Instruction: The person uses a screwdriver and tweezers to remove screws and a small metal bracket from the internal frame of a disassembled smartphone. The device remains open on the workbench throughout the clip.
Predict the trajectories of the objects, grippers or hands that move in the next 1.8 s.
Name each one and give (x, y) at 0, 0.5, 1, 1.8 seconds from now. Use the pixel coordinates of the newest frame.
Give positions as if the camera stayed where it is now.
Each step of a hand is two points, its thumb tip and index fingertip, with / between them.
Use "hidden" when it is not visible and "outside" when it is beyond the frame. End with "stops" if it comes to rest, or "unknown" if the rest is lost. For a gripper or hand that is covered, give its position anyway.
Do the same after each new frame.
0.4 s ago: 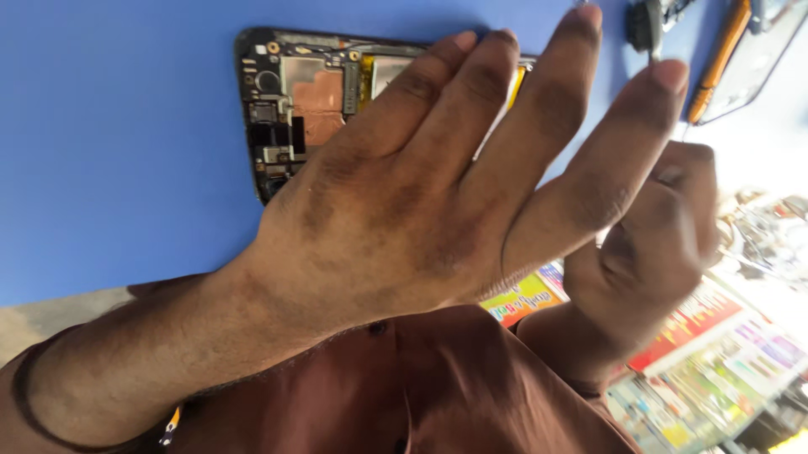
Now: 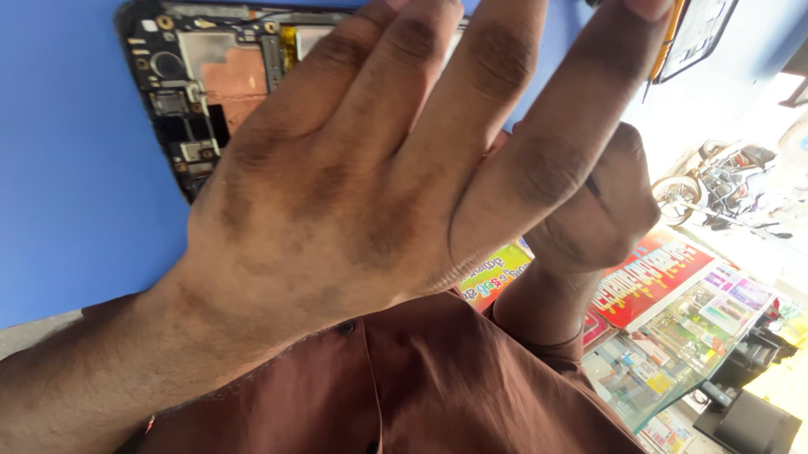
left hand: (460, 148)/(537, 96) (519, 151)/(651, 83) (430, 231)/(502, 167) (232, 146)/outside
right hand: (501, 134)/(532, 122) (490, 145)/(526, 133) (489, 156)/(516, 157) (509, 139)/(516, 139)

